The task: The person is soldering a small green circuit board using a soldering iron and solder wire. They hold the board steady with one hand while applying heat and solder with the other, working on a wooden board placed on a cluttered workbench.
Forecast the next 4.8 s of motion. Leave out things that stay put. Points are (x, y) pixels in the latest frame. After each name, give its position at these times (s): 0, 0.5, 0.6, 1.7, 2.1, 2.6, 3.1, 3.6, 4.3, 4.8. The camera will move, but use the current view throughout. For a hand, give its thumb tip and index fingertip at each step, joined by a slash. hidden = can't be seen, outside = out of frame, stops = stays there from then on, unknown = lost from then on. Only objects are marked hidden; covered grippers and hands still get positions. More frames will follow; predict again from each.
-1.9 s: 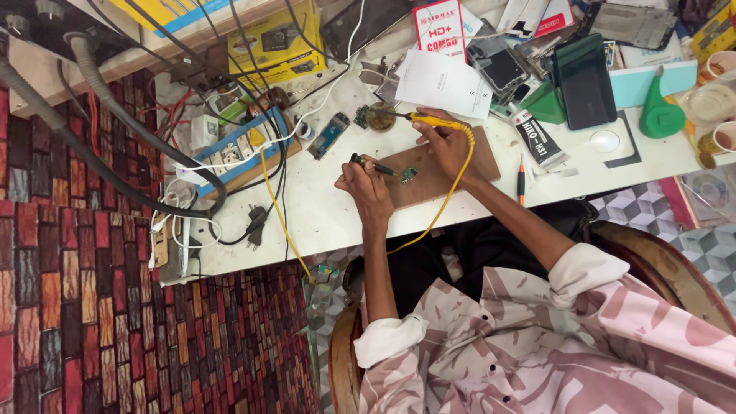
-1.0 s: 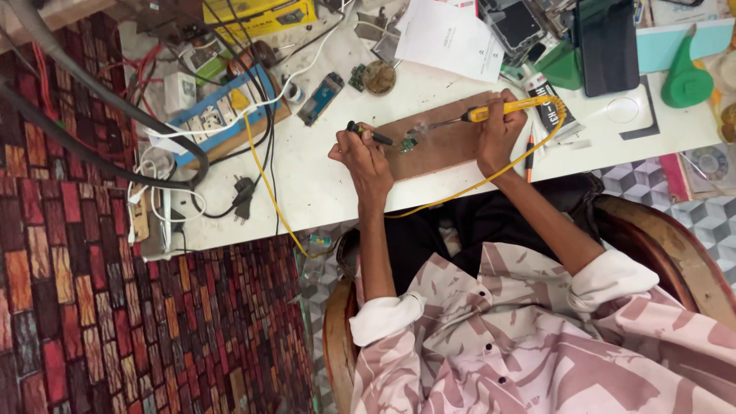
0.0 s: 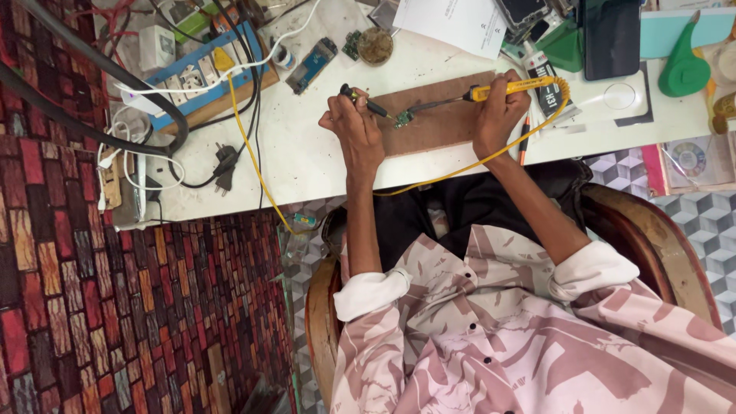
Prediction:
yellow soldering iron: (485, 92) (482, 98) (477, 102) (422, 59) (410, 55) (408, 65) (414, 65) (418, 87) (472, 62) (485, 61)
left hand: (363, 97)/(365, 102) (363, 98)/(365, 100) (362, 99)/(364, 101) (363, 103)/(363, 100) (360, 101)/(363, 100) (361, 100)/(362, 100) (362, 103)/(361, 101) (362, 104)/(359, 97) (346, 98)/(357, 100) (358, 101)/(367, 102)
right hand: (499, 76)/(495, 99) (495, 82)/(494, 106) (484, 83)/(489, 108) (397, 72)/(423, 66) (394, 59)/(429, 63) (392, 79)/(411, 58) (391, 68)/(431, 76) (389, 96)/(418, 86) (466, 63)/(471, 52) (494, 50)/(482, 63)

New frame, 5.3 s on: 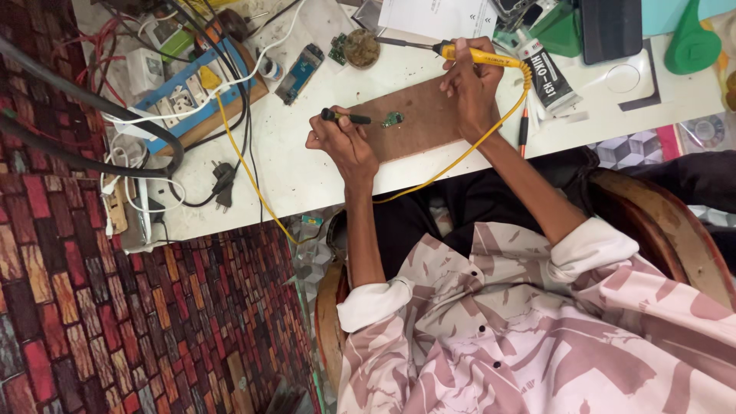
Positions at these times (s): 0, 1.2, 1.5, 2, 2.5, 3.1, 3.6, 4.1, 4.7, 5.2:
yellow soldering iron: (458, 53) (419, 48) (422, 50) (475, 77) (479, 80) (478, 79) (477, 79) (478, 76) (481, 82) (474, 80)
left hand: (342, 117)/(352, 119) (358, 116)/(360, 116) (359, 118)/(358, 116) (340, 122)/(351, 124) (354, 120)/(360, 117) (352, 124)/(358, 121) stops
right hand: (461, 43)/(453, 52) (404, 52)/(406, 43) (404, 51)/(407, 45) (492, 59)/(470, 72) (492, 49)/(481, 71) (491, 51)/(483, 82) (491, 48)/(481, 76) (494, 46)/(484, 75) (495, 51)/(488, 82) (488, 51)/(478, 82)

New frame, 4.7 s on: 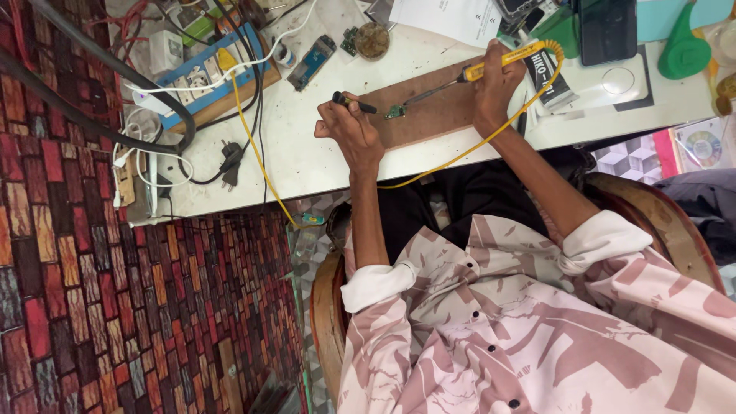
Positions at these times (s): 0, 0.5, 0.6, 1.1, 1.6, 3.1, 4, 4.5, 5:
yellow soldering iron: (480, 71) (473, 69) (471, 70) (470, 70) (471, 69) (461, 68) (401, 81) (474, 46) (429, 43)
right hand: (494, 42)/(486, 71) (487, 41)/(477, 71) (487, 41)/(476, 71) (486, 40)/(478, 70) (487, 38)/(482, 71) (475, 38)/(477, 71) (372, 85)/(396, 83) (495, 28)/(480, 41) (426, 33)/(425, 34)

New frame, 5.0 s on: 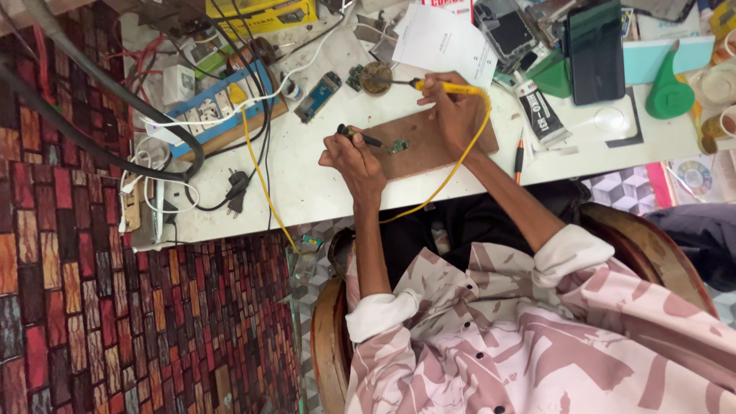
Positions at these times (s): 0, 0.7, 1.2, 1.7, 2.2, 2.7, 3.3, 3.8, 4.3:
yellow soldering iron: (432, 86) (423, 90) (420, 89) (463, 86) (472, 109) stops
right hand: (430, 78)/(428, 78) (412, 91)/(411, 81) (412, 89)/(412, 81) (456, 89)/(460, 74) (485, 96)/(475, 109) (484, 95)/(476, 104) (479, 99)/(475, 116) (474, 93)/(468, 108) (474, 93)/(468, 109)

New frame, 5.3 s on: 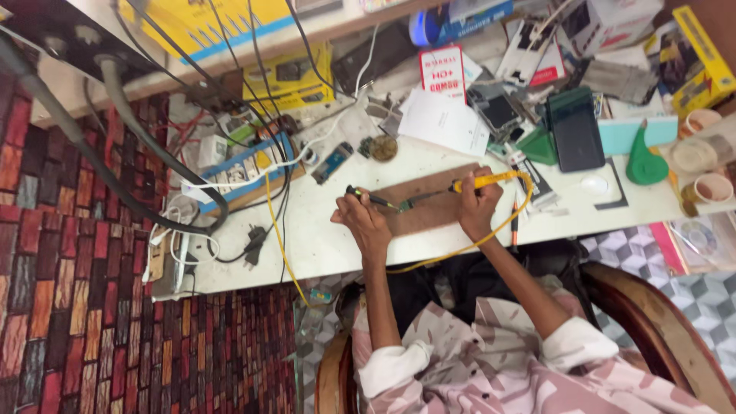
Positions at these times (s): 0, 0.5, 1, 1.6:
small black screwdriver: (369, 197) (372, 196) (351, 207) (360, 210)
left hand: (364, 194)/(367, 194) (364, 192)/(367, 191) (349, 211)/(351, 206) (347, 223)/(359, 216)

